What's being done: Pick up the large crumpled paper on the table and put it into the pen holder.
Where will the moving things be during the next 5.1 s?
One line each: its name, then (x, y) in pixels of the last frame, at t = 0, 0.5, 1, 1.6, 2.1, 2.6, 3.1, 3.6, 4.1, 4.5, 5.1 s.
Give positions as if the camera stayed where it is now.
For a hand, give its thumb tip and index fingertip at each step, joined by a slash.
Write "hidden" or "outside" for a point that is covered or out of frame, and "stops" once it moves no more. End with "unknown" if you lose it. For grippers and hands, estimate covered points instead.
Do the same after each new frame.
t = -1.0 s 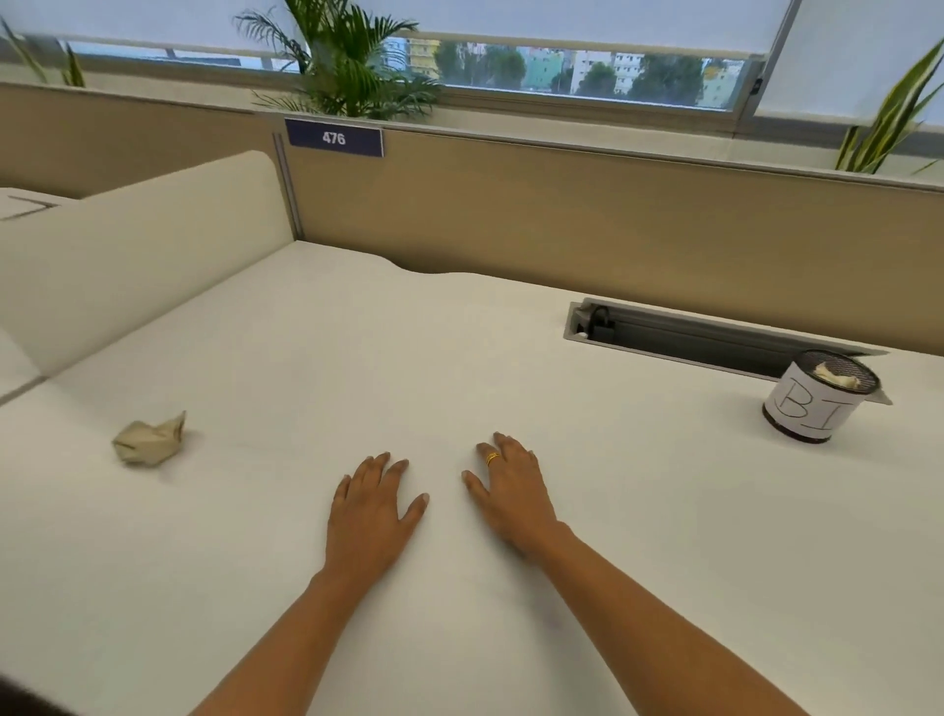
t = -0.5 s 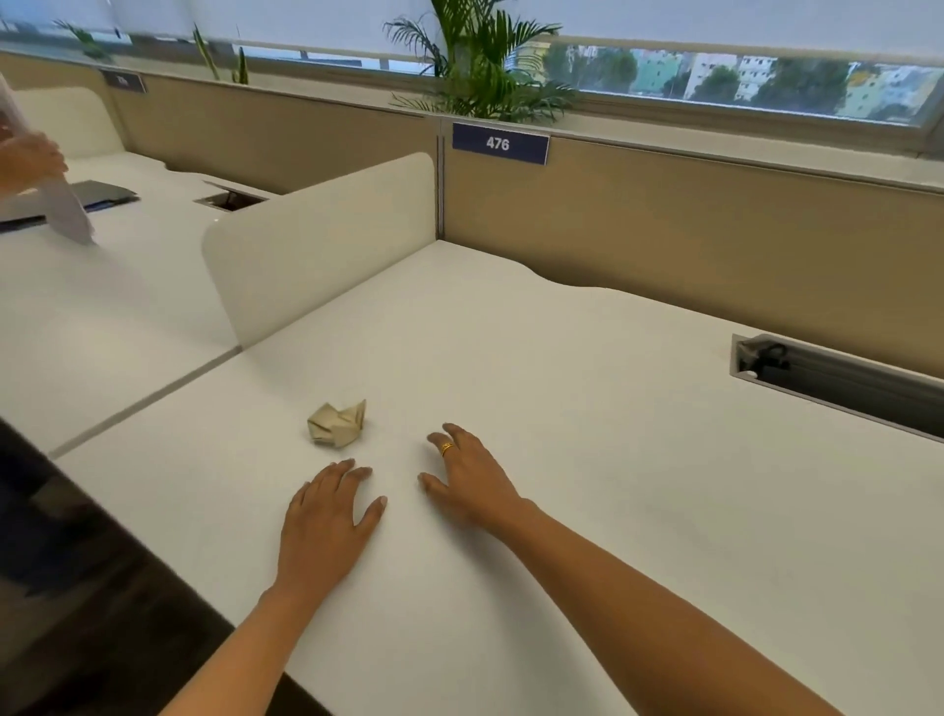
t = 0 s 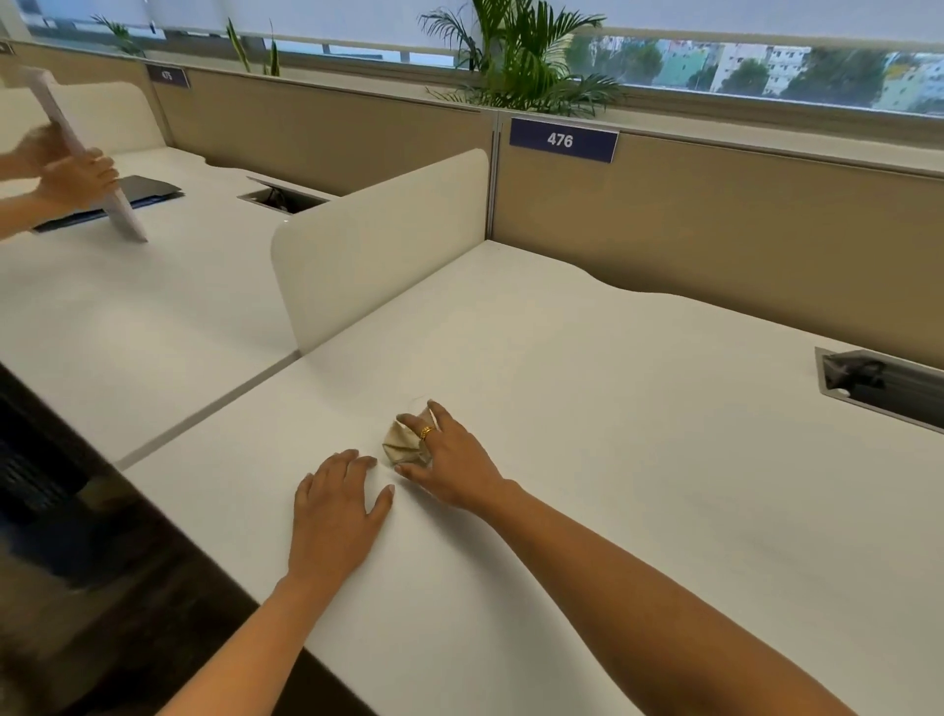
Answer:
large crumpled beige paper: (407, 441) (406, 459) (581, 476) outside outside outside outside outside hidden hidden hidden
left hand: (388, 486)/(368, 476) (388, 489)/(368, 479) (515, 511)/(498, 476) (869, 628)/(806, 583) outside/(928, 561) outside/(923, 503) outside/(916, 506) outside/(917, 504) outside/(918, 505) outside/(917, 506) outside/(910, 509)
right hand: (397, 462)/(402, 413) (396, 477)/(417, 445) (572, 482)/(569, 460) outside outside outside outside outside outside outside outside

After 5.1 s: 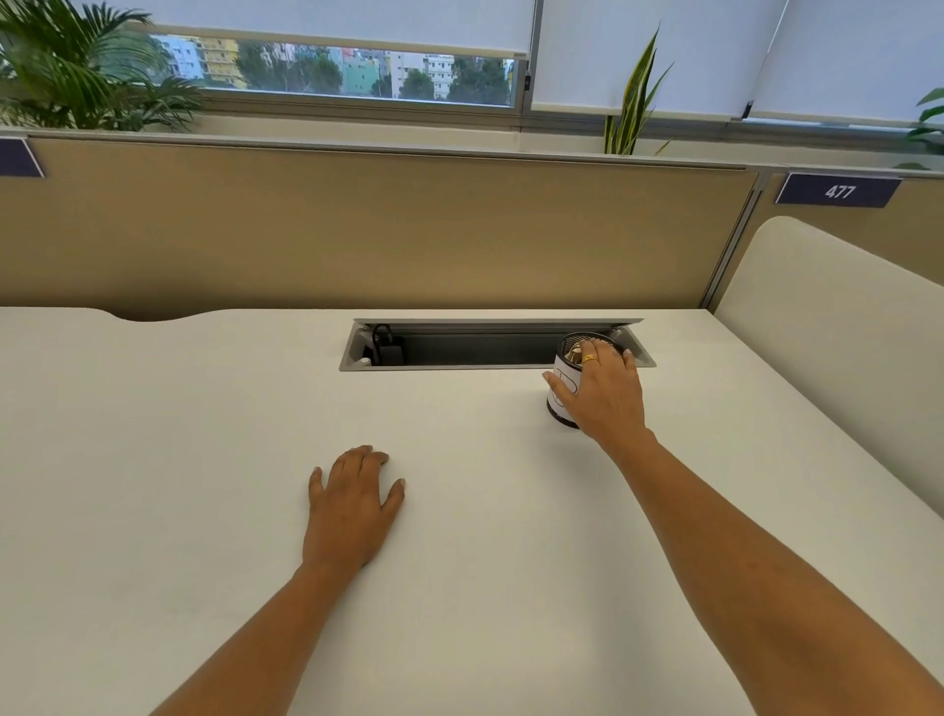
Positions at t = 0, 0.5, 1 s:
right hand: (549, 371)/(583, 345) (531, 371)/(580, 385) (550, 366)/(577, 355)

